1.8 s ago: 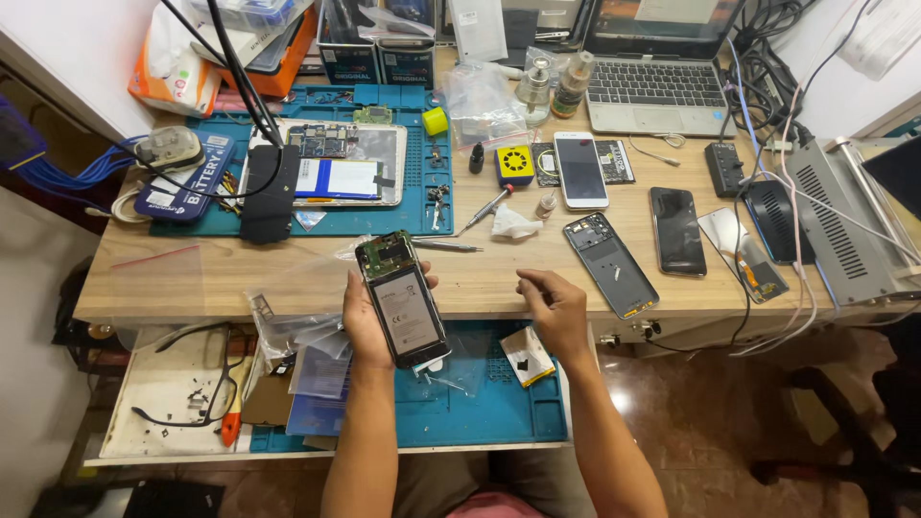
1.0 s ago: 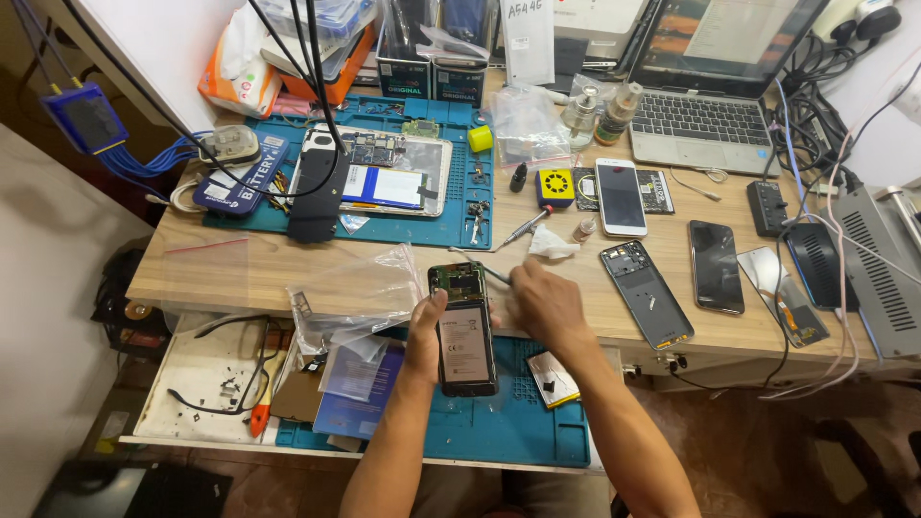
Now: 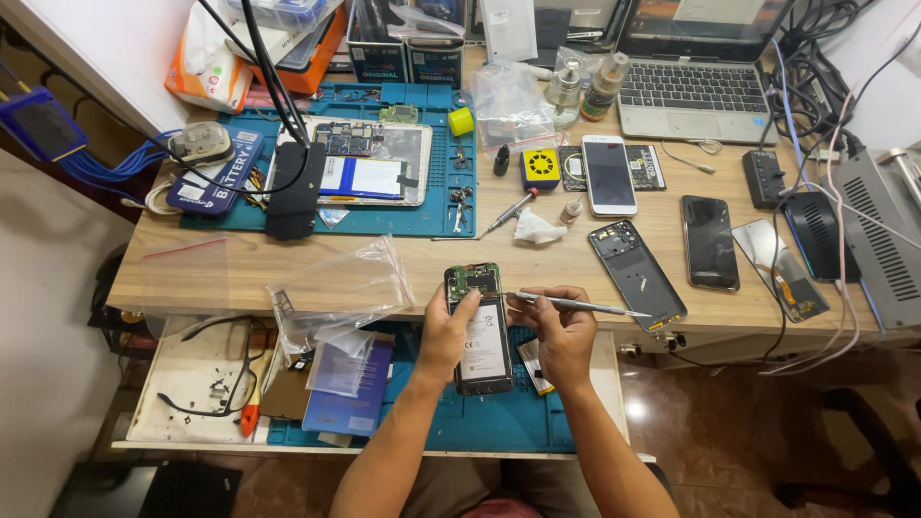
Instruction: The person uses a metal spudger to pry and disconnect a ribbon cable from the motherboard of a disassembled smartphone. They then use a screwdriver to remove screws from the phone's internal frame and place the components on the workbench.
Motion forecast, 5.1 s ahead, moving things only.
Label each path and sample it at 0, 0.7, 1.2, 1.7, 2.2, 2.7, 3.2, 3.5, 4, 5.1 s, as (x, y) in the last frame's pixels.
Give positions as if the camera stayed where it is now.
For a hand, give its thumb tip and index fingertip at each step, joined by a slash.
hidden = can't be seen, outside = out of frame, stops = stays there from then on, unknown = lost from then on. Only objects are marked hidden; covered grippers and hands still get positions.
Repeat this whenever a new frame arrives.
metal spudger: (576, 304) (567, 306) (569, 307) (572, 309) (572, 302) (601, 306) (523, 299) (523, 298) (534, 291) (586, 278)
small green phone motherboard: (472, 279) (471, 280) (473, 280) (473, 281) (474, 283) (474, 284) (481, 286) (481, 287) (490, 294) (570, 263)
left hand: (483, 293)/(484, 284) (482, 294)/(483, 286) (481, 294)/(482, 286) (485, 295)/(484, 291) (482, 296)/(483, 290) (484, 295)/(487, 290) (485, 295)/(482, 297) (484, 296)/(481, 298) (494, 307)/(496, 293) (511, 335)/(511, 313)
right hand: (543, 297)/(549, 293) (538, 300)/(543, 294) (545, 301)/(552, 295) (538, 301)/(542, 296) (541, 298)/(544, 293) (576, 300)/(573, 302) (524, 311)/(508, 307) (522, 312)/(501, 305) (521, 300)/(516, 280) (590, 277)/(588, 280)

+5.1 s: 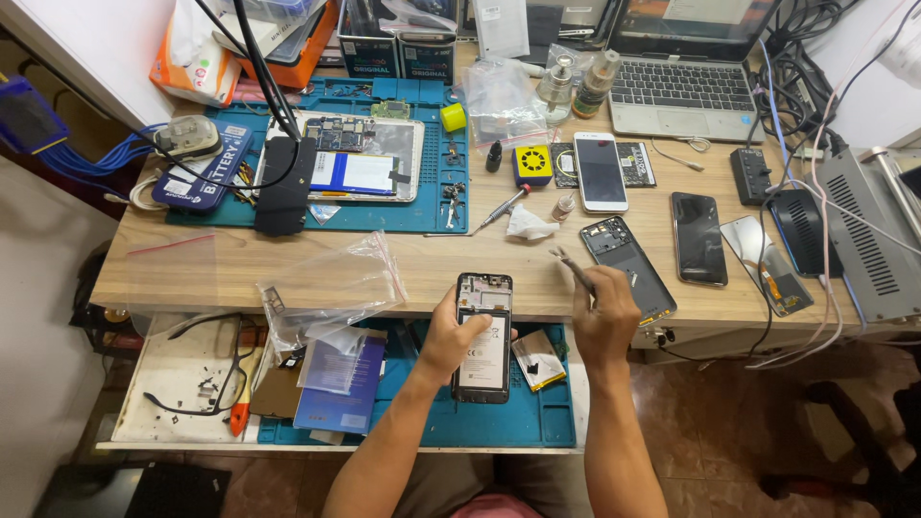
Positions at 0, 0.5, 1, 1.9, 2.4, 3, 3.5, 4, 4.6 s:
opened smartphone frame with white-label battery: (482, 338) (479, 337) (485, 336) (456, 292) (513, 345) (465, 318) (423, 299) (433, 300) (456, 308)
metal spudger: (577, 272) (546, 277) (510, 315) (542, 296) (609, 277) (572, 264) (507, 270) (488, 246) (493, 244)
red-capped precision screwdriver: (499, 210) (499, 210) (499, 210) (499, 210) (499, 210) (499, 210) (499, 210) (499, 210) (487, 194)
left hand: (504, 329)/(504, 307) (496, 323)/(494, 301) (492, 316)/(494, 288) (441, 285)/(414, 251) (420, 284)/(497, 300) (460, 297)/(462, 279) (405, 280)/(401, 265) (416, 278)/(413, 265) (458, 289)/(447, 275)
right hand: (581, 271)/(579, 275) (555, 287)/(557, 284) (500, 318)/(498, 303) (510, 314)/(504, 289) (561, 285)/(552, 279) (558, 290)/(570, 273) (524, 295)/(517, 280) (485, 262)/(492, 252) (494, 200)/(497, 192)

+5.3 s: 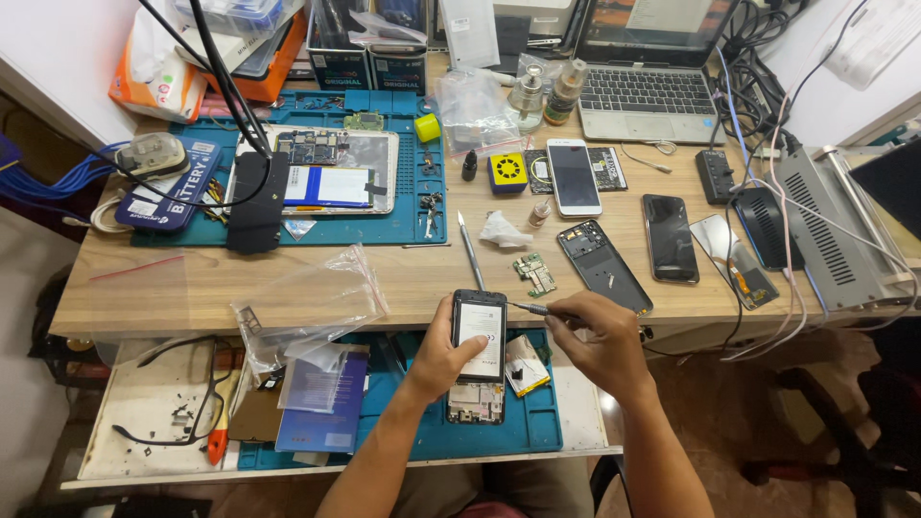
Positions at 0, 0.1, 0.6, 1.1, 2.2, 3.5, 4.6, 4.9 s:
right hand: (547, 316)/(543, 310) (546, 320)/(542, 314) (540, 315)/(536, 309) (542, 318)/(533, 314) (531, 301)/(521, 284) (531, 306)/(517, 272) (528, 299)/(528, 270) (532, 304)/(520, 272)

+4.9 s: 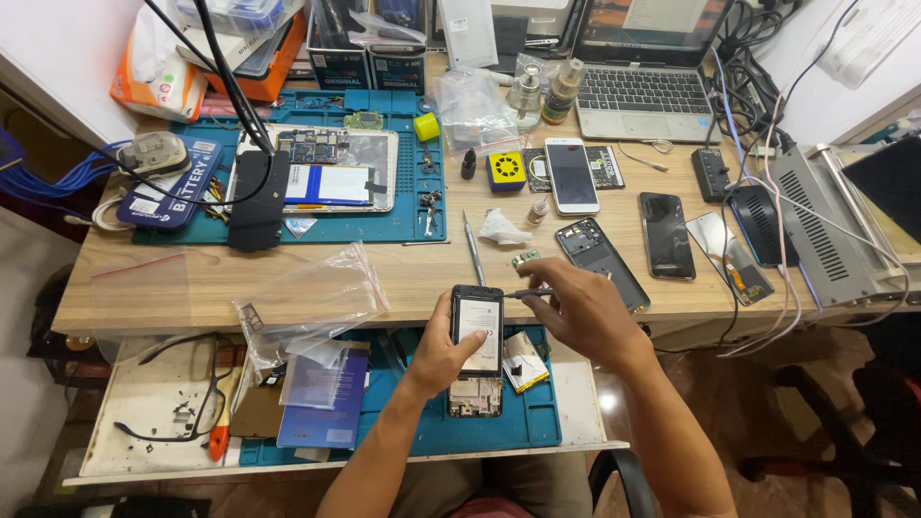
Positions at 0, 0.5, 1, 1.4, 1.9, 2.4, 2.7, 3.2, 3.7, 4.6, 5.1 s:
opened smartphone frame with white-label battery: (476, 351) (474, 352) (474, 351) (479, 353) (476, 352) (472, 348) (475, 349) (475, 348) (474, 348) (467, 347) (434, 328)
red-capped precision screwdriver: (535, 292) (539, 289) (538, 290) (528, 297) (530, 287) (526, 278) (521, 280) (519, 280) (519, 280) (535, 274) (531, 275)
left hand: (482, 334)/(478, 289) (482, 335)/(479, 291) (483, 336)/(479, 291) (485, 337)/(482, 291) (482, 335)/(477, 289) (477, 330)/(473, 284) (480, 333)/(475, 288) (480, 332)/(476, 286) (479, 333)/(475, 287) (475, 331)/(468, 284) (445, 312)/(430, 271)
right hand: (530, 298)/(518, 267) (535, 295)/(529, 285) (539, 296)/(531, 286) (533, 297)/(527, 294) (524, 293)/(516, 279) (516, 290)/(514, 255) (522, 279)/(525, 261) (520, 276)/(519, 257) (522, 277)/(519, 259) (534, 280)/(533, 269) (533, 280)/(541, 277)

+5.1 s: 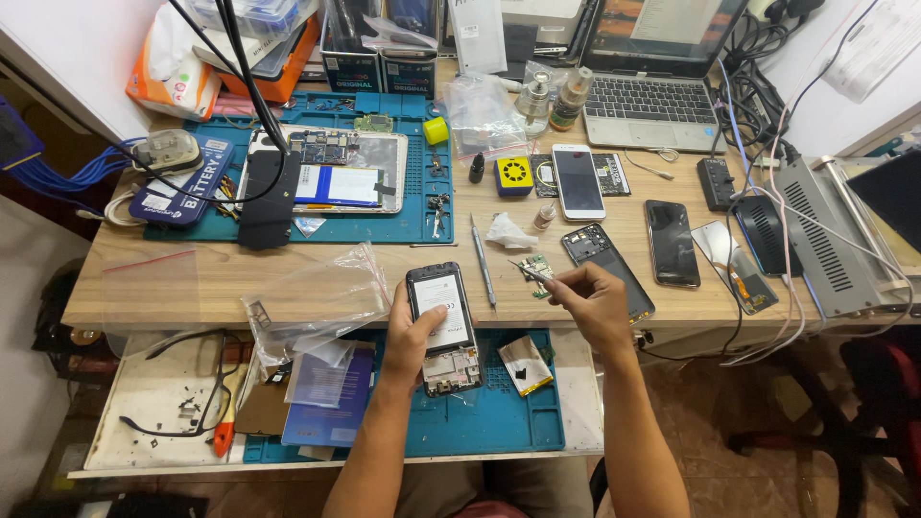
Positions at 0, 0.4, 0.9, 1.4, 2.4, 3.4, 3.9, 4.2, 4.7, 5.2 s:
opened smartphone frame with white-label battery: (443, 328) (444, 326) (388, 314) (407, 315) (449, 328) (464, 319) (486, 294) (490, 292) (491, 283) (492, 278)
red-capped precision screwdriver: (540, 278) (571, 284) (464, 298) (494, 289) hidden hidden (567, 319) (588, 357) (584, 299) (581, 282)
left hand: (455, 312)/(441, 272) (451, 309)/(436, 273) (380, 294)/(362, 262) (404, 299)/(389, 263) (452, 310)/(442, 271) (479, 302)/(459, 268) (515, 323)/(491, 261) (507, 321)/(496, 269) (504, 319)/(516, 259) (501, 311)/(511, 250)
right hand: (542, 283)/(549, 281) (568, 293)/(564, 276) (468, 304)/(467, 299) (498, 294)/(494, 287) (589, 278)/(593, 272) (539, 301)/(541, 284) (582, 347)/(578, 326) (599, 372)/(585, 358) (597, 324)/(583, 294) (578, 291)/(569, 278)

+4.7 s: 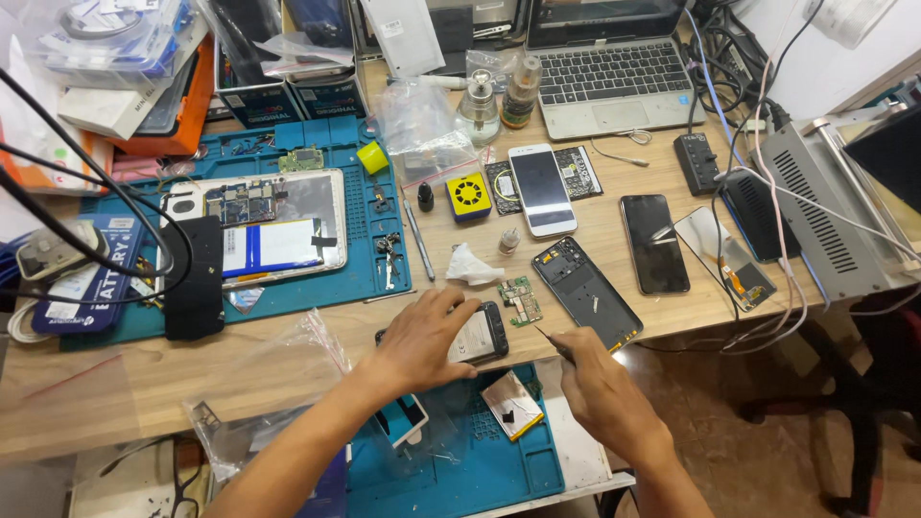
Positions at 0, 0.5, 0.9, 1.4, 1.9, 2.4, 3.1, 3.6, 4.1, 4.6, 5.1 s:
red-capped precision screwdriver: (557, 344) (548, 333) (531, 333) (522, 328) (513, 330) (520, 316) (515, 318) (507, 325) stops
left hand: (474, 376)/(476, 305) (468, 369)/(469, 298) (480, 366)/(473, 319) (482, 362)/(473, 317) (489, 365)/(473, 323) stops
right hand: (575, 370)/(554, 339) (546, 342)/(534, 330) (526, 332)/(527, 334) (520, 332)/(525, 325) (506, 336)/(512, 325) (502, 325)/(510, 319) (495, 324)/(503, 316) (488, 324)/(495, 301) (492, 329)/(496, 299) (493, 328)/(502, 295) (494, 325)/(507, 292)

